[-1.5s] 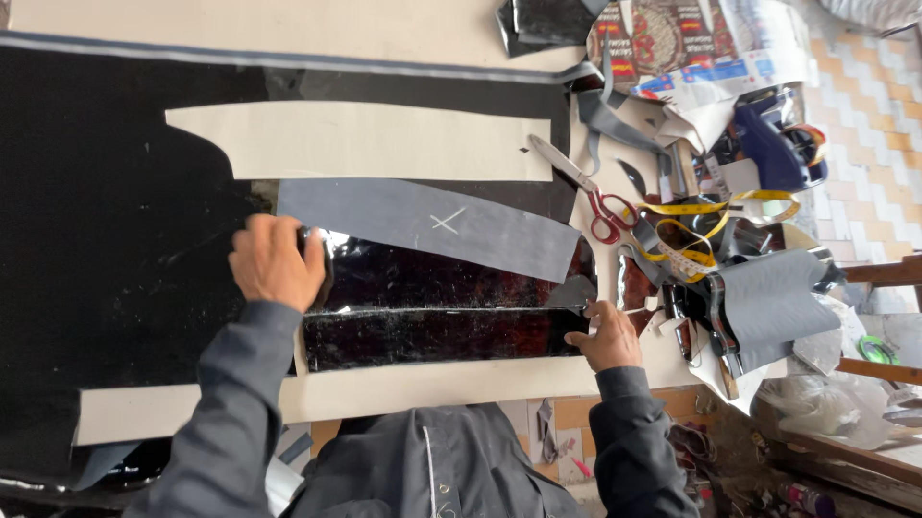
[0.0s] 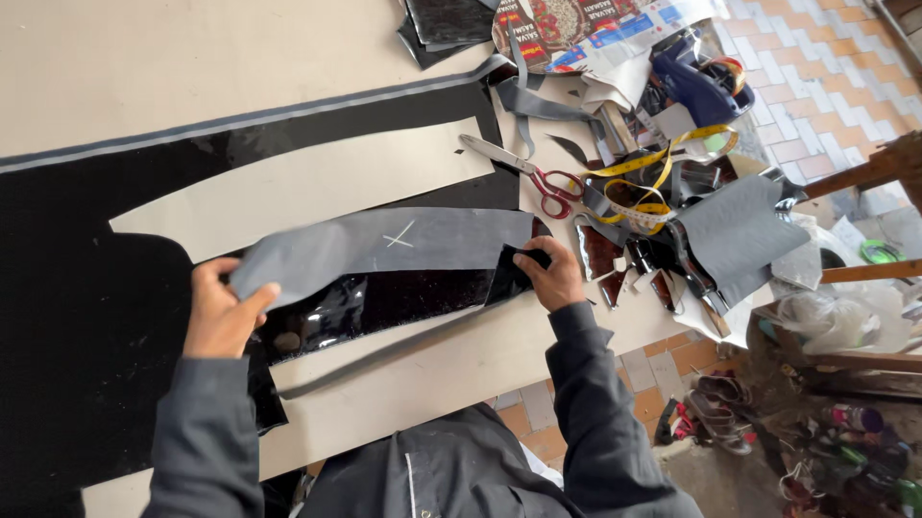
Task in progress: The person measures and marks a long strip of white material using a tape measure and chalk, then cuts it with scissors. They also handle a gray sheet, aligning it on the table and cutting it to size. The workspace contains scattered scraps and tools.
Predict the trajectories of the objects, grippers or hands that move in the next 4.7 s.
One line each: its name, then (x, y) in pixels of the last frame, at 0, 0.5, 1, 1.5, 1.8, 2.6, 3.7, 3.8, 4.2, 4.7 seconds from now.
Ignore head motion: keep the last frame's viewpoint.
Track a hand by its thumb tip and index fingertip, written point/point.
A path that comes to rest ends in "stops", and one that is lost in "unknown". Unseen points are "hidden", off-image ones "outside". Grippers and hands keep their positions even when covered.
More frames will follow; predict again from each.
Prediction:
gray strip with chalk cross: (382, 242) (370, 291) stops
glossy black strip: (418, 341) (394, 376) (399, 315) (360, 326) (375, 327) (395, 330) (364, 331) (363, 329) (363, 326) (379, 314)
left hand: (271, 290)/(232, 270) (323, 365)/(290, 298) (272, 368)/(274, 350) (237, 355)/(232, 342) (223, 352)/(217, 337) (215, 354)/(192, 348) (213, 351)/(181, 348) (209, 352)/(177, 349) (214, 351)/(176, 347) (377, 366)/(345, 310)
right hand: (518, 261)/(527, 252) (459, 334)/(459, 316) (532, 278)/(543, 250) (499, 295)/(515, 279) (504, 305)/(516, 289) (520, 314)/(533, 300) (511, 298)/(523, 282) (511, 297)/(523, 281) (510, 298)/(527, 281) (433, 347)/(448, 291)

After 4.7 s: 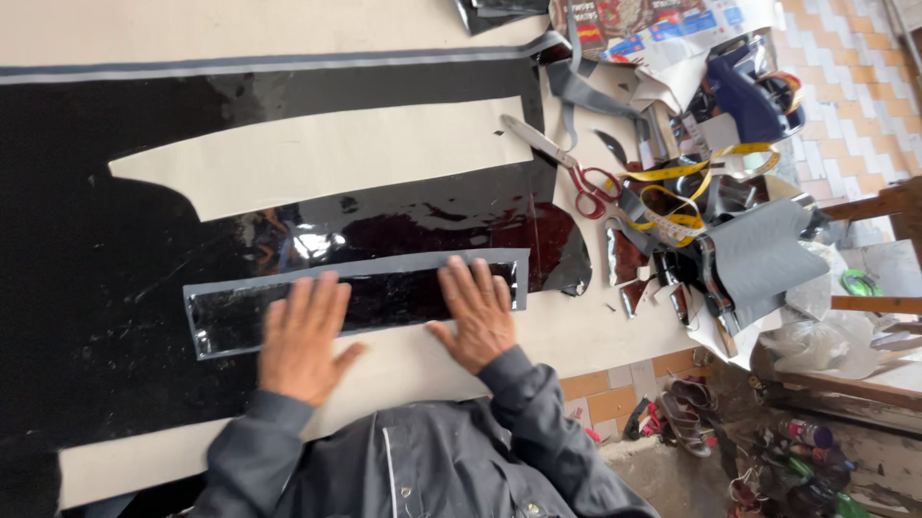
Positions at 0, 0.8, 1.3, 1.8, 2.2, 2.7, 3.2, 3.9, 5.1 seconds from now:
gray strip with chalk cross: (357, 268) (357, 268) (357, 268) (357, 268) (357, 268) (364, 247) (338, 280) (348, 290) (352, 295)
glossy black strip: (360, 302) (360, 302) (360, 302) (360, 302) (360, 302) (352, 272) (330, 307) (345, 317) (351, 321)
red-handled scissors: (568, 163) (578, 157) (576, 173) (576, 291) (572, 340) (596, 351) (586, 344) (584, 331) (539, 313)
left hand: (367, 345)/(336, 284) (414, 337)/(396, 290) (421, 307)/(389, 268) (452, 319)/(429, 275) (455, 315)/(430, 270) (432, 327)/(425, 280) (492, 346)/(483, 335) (488, 348)/(486, 344) (498, 356)/(493, 351)
right hand: (427, 328)/(447, 270) (603, 198)/(606, 172) (580, 208)/(597, 211) (589, 317)/(600, 341) (572, 366)/(577, 388) (599, 382)/(602, 395) (616, 348)/(638, 369) (612, 343)/(639, 351) (556, 334)/(585, 333)

